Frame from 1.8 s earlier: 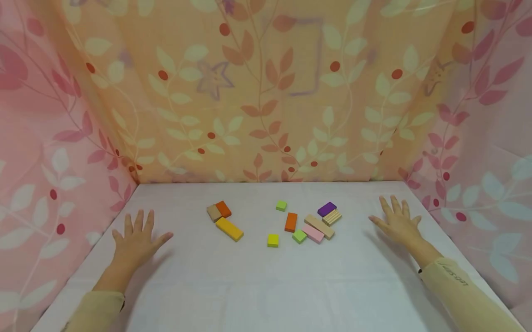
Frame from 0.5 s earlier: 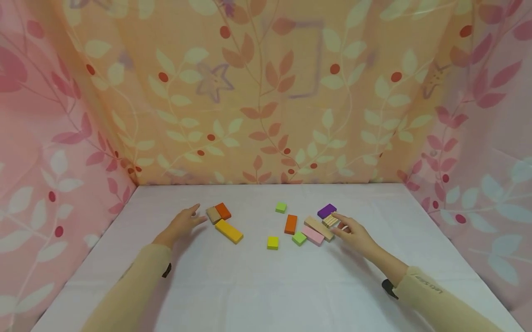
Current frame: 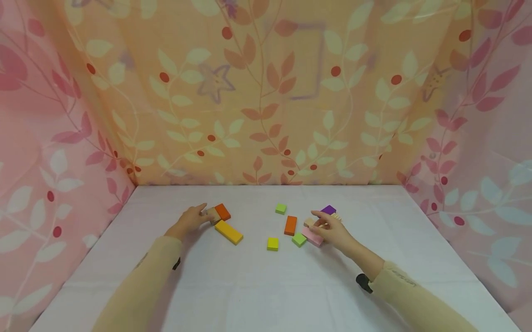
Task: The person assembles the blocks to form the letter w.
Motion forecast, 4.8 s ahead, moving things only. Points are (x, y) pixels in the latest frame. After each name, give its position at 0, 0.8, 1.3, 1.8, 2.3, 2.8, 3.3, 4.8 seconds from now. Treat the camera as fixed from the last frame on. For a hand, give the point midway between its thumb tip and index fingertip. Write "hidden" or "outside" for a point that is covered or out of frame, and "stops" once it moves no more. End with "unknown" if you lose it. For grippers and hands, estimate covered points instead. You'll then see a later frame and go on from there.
short plain wooden block: (214, 216) (213, 215) (213, 215) (207, 216) (201, 223) (206, 237) (210, 239) (211, 239)
long yellow block: (229, 232) (229, 232) (229, 232) (229, 232) (229, 232) (228, 232) (228, 231) (239, 249)
left hand: (207, 212) (210, 213) (209, 216) (200, 214) (193, 220) (199, 233) (204, 239) (205, 238)
right hand: (310, 221) (273, 221) (262, 221) (249, 220) (231, 234) (229, 238) (228, 237) (240, 254)

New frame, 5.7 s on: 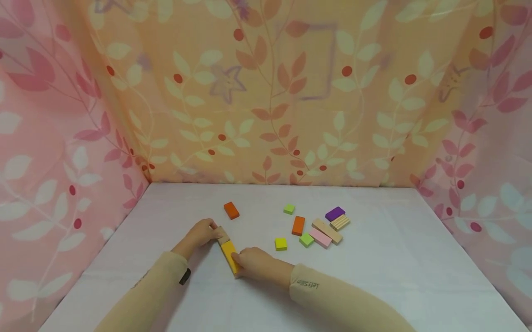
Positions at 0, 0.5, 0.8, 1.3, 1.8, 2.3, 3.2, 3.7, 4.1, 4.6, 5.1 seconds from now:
small yellow square block: (281, 243) (281, 243) (281, 243) (281, 243) (281, 243) (281, 243) (280, 242) (270, 241) (261, 253) (255, 265) (251, 271)
left hand: (216, 235) (218, 234) (220, 233) (219, 233) (220, 233) (225, 239) stops
right hand: (232, 271) (230, 270) (230, 270) (229, 271) (230, 270) (257, 250) (278, 246) (268, 238) (261, 252) (254, 263) (249, 269)

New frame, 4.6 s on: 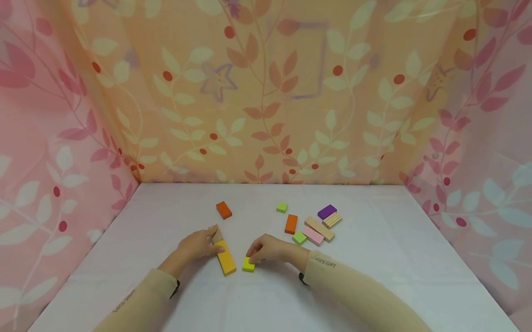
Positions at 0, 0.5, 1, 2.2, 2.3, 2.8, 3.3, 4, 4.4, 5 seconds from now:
small yellow square block: (249, 265) (244, 271) stops
right hand: (247, 262) (243, 269) (240, 272) (240, 271) (241, 269) (264, 241) (284, 220) (290, 222) stops

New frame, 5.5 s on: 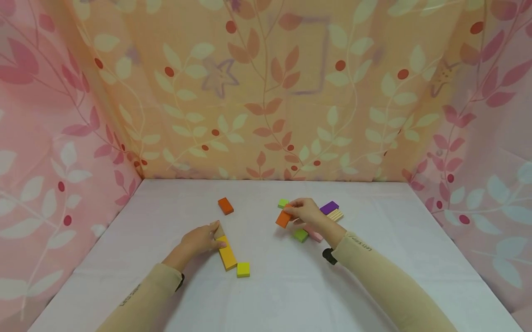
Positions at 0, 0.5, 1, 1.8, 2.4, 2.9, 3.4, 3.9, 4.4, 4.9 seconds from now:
orange rectangular block: (284, 218) (273, 224) (262, 242) (258, 248) (256, 251) stops
right hand: (284, 209) (273, 218) (262, 237) (256, 247) (254, 249) (254, 250) (253, 248) (245, 218) (230, 204) (223, 203)

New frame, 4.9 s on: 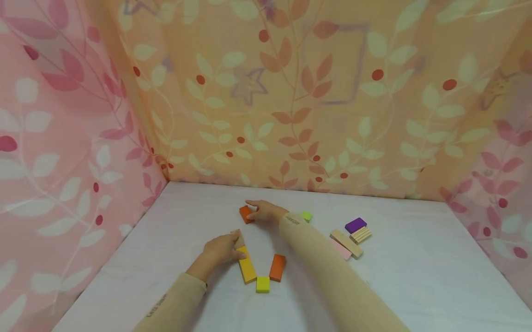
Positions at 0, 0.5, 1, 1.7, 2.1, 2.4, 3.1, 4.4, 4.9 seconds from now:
orange rectangular block: (247, 214) (252, 216) (260, 218) (273, 225) (280, 227) (282, 230) (286, 239) (284, 245) (283, 245)
left hand: (240, 246) (241, 246) (240, 246) (240, 245) (240, 245) (239, 245) (240, 245) (247, 246) (276, 257)
right hand: (244, 211) (250, 217) (259, 217) (272, 223) (278, 226) (281, 227) (284, 236) (281, 242) (301, 225)

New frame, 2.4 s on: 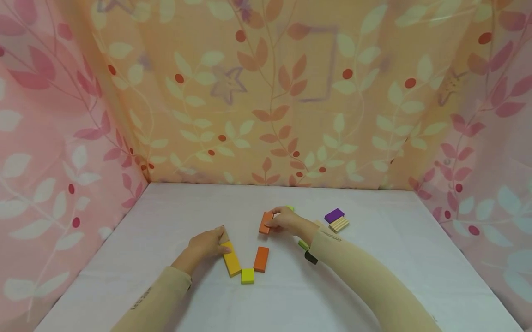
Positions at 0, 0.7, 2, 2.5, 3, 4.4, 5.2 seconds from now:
orange rectangular block: (265, 223) (269, 232) (267, 238) stops
small light green square block: (290, 208) (290, 208) (290, 208) (290, 208) (290, 208) (283, 224) (279, 226)
left hand: (224, 241) (224, 241) (231, 241) (260, 250) stops
right hand: (264, 222) (267, 230) (264, 236) (283, 219) (290, 208) (282, 223) (276, 225)

